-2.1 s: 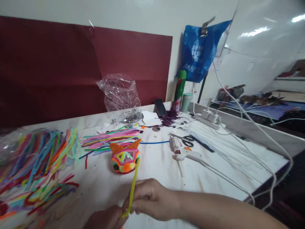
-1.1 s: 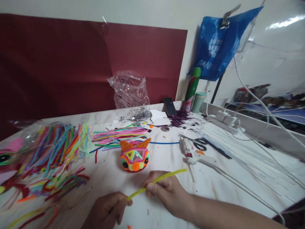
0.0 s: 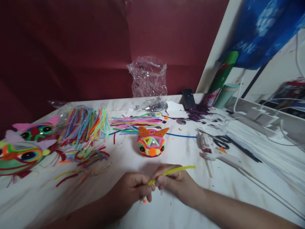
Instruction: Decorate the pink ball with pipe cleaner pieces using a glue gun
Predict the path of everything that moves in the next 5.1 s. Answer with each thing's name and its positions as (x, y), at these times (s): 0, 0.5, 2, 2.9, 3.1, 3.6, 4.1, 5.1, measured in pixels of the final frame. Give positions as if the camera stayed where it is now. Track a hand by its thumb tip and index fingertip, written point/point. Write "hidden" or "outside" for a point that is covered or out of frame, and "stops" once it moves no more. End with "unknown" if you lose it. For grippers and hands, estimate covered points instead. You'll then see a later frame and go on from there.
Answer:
yellow pipe cleaner: (164, 174) (167, 177) (155, 162) (168, 183) (171, 182) stops
left hand: (153, 188)/(152, 197) (153, 191)/(147, 204) (137, 168)/(133, 178) (150, 195)/(138, 197) (147, 185)/(140, 194) (140, 180)/(135, 191) stops
right hand: (158, 180)/(154, 188) (157, 184)/(152, 189) (180, 148)/(184, 134) (153, 193)/(154, 198) (157, 188)/(159, 197) (159, 185)/(158, 192) (159, 181)/(157, 187) (158, 185)/(156, 192)

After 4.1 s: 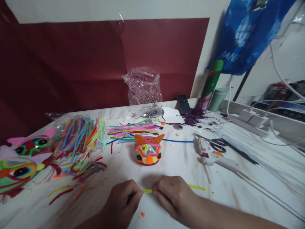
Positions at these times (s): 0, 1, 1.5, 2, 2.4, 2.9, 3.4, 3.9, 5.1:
pink ball decorated as an animal head with orange ears: (148, 151) (148, 151) (148, 151) (145, 151) (148, 154) (149, 154) (149, 155) stops
yellow pipe cleaner: (172, 188) (171, 189) (162, 147) (155, 150) hidden hidden hidden hidden hidden
left hand: (140, 191)/(135, 204) (139, 190)/(135, 204) (134, 181)/(134, 184) (139, 148)/(132, 139) (149, 152)/(143, 142) (150, 150)/(142, 143) unknown
right hand: (156, 191)/(155, 197) (155, 196)/(154, 204) (167, 149)/(167, 153) (160, 150)/(159, 154) (160, 153)/(160, 156) (161, 155)/(160, 159) (160, 156)/(166, 161) (158, 156)/(166, 160) (157, 158)/(168, 165)

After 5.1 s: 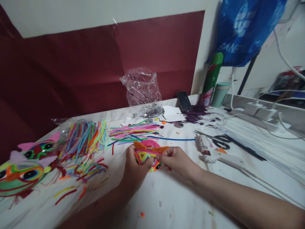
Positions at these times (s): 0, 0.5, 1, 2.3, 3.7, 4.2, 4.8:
yellow pipe cleaner: hidden hidden hidden (193, 194) (186, 185) (189, 188) (181, 182)
left hand: (151, 158)/(140, 147) (148, 154)/(141, 147) (148, 153)/(141, 147) (152, 155)/(141, 146) (149, 154)/(141, 146) (149, 154)/(141, 146) (144, 158)/(137, 152)
right hand: (155, 157)/(167, 165) (157, 158)/(167, 166) (156, 157)/(166, 165) (157, 162)/(163, 168) (162, 157)/(163, 160) (160, 158)/(162, 162) (157, 151)/(159, 155)

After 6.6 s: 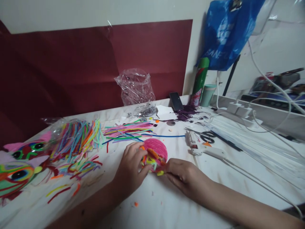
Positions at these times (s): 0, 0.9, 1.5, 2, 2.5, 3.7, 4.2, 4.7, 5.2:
pink ball decorated as an animal head with orange ears: (154, 155) (152, 147) (152, 146) (152, 152) stops
yellow pipe cleaner: (162, 172) (159, 151) (160, 146) (161, 149) (159, 156) (164, 175) (185, 176) (174, 176) (192, 163)
left hand: (147, 162)/(148, 156) (150, 149)/(145, 136) (155, 150)/(145, 136) (151, 148)/(151, 145) (158, 153)/(152, 159) (159, 171)/(165, 177) (161, 171)/(158, 188) (145, 153)/(147, 150) (155, 159)/(153, 137)
right hand: (167, 172)/(164, 179) (164, 153)/(164, 157) (162, 152)/(161, 154) (163, 151)/(165, 158) (164, 157)/(163, 162) (166, 171)/(170, 182) (172, 176)/(169, 182) (182, 176)/(175, 180) (181, 166)/(174, 169)

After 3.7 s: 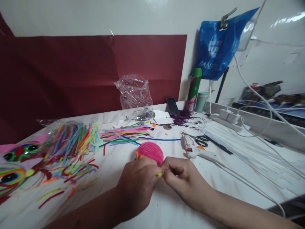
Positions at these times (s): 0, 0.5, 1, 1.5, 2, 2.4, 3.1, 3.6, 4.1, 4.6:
yellow pipe cleaner: (160, 174) (180, 176) (169, 176) (186, 163) (173, 158) (169, 158) (168, 154) stops
left hand: (155, 171)/(161, 176) (158, 171)/(155, 188) (143, 154)/(145, 151) (152, 161)/(150, 140) (150, 149)/(146, 141) (146, 151)/(143, 143) (150, 152)/(144, 143) (150, 151)/(143, 143) (151, 152)/(143, 145) (151, 155)/(144, 146)
right hand: (162, 171)/(165, 181) (168, 175)/(165, 182) (177, 176)/(170, 180) (176, 166)/(169, 170) (160, 157)/(157, 161) (156, 157)/(152, 161) (158, 156)/(152, 160) (158, 155)/(152, 158) (157, 155)/(155, 158) (157, 156)/(156, 158)

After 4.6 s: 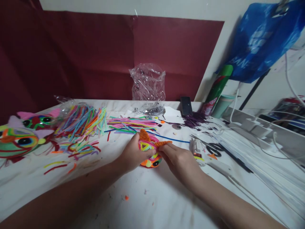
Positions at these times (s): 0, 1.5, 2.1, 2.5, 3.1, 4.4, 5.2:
pink ball decorated as an animal head with orange ears: (150, 152) (148, 149) (151, 153) (151, 153) (151, 153) (151, 153) (154, 157)
yellow pipe cleaner: (175, 156) (157, 150) (153, 163) (153, 163) (153, 163) (165, 193) (159, 154)
left hand: (155, 150)/(149, 139) (146, 141)/(140, 131) (152, 159)/(145, 166) (151, 160)/(147, 166) (153, 162)/(146, 168) (155, 176)/(148, 178) (156, 174)/(156, 146)
right hand: (161, 152)/(160, 155) (164, 151)/(162, 156) (159, 163)/(160, 169) (158, 163)/(157, 169) (159, 165)/(157, 169) (164, 159)/(166, 171) (165, 155)/(163, 161)

